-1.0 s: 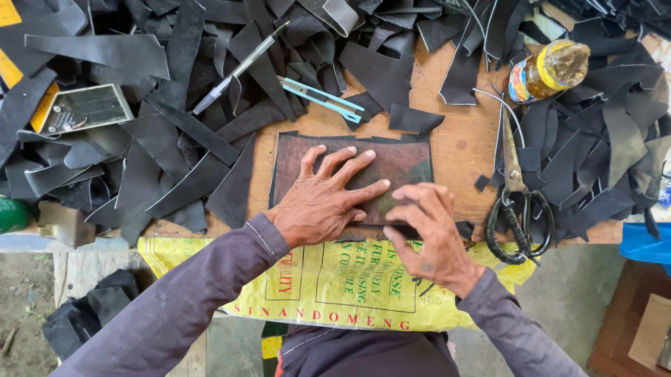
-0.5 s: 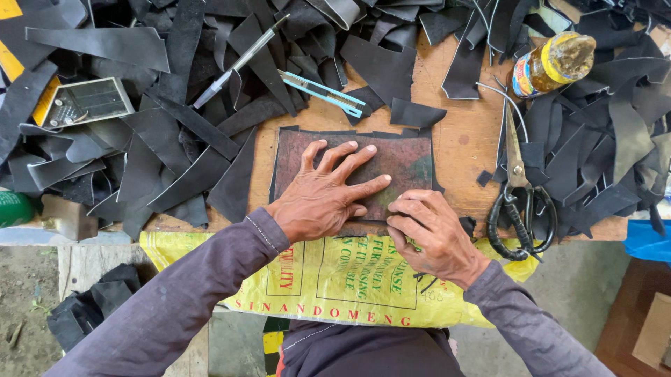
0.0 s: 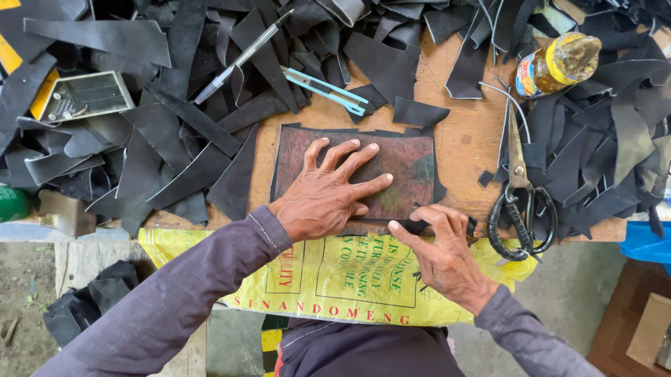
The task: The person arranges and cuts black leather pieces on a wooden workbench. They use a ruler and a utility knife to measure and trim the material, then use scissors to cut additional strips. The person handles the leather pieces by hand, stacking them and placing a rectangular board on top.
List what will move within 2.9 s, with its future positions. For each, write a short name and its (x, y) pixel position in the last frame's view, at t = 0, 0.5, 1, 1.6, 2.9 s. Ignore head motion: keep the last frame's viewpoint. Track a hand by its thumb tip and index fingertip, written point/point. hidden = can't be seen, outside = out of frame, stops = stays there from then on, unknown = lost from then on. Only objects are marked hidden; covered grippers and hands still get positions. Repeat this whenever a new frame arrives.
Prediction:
left hand: (366, 212)/(389, 179) (370, 211)/(394, 178) (371, 209)/(397, 174) (375, 213)/(394, 170) (379, 210)/(396, 168)
right hand: (414, 244)/(391, 225) (431, 223)/(442, 176) (439, 222)/(431, 185) (450, 201)/(436, 182) (437, 142)/(431, 124)

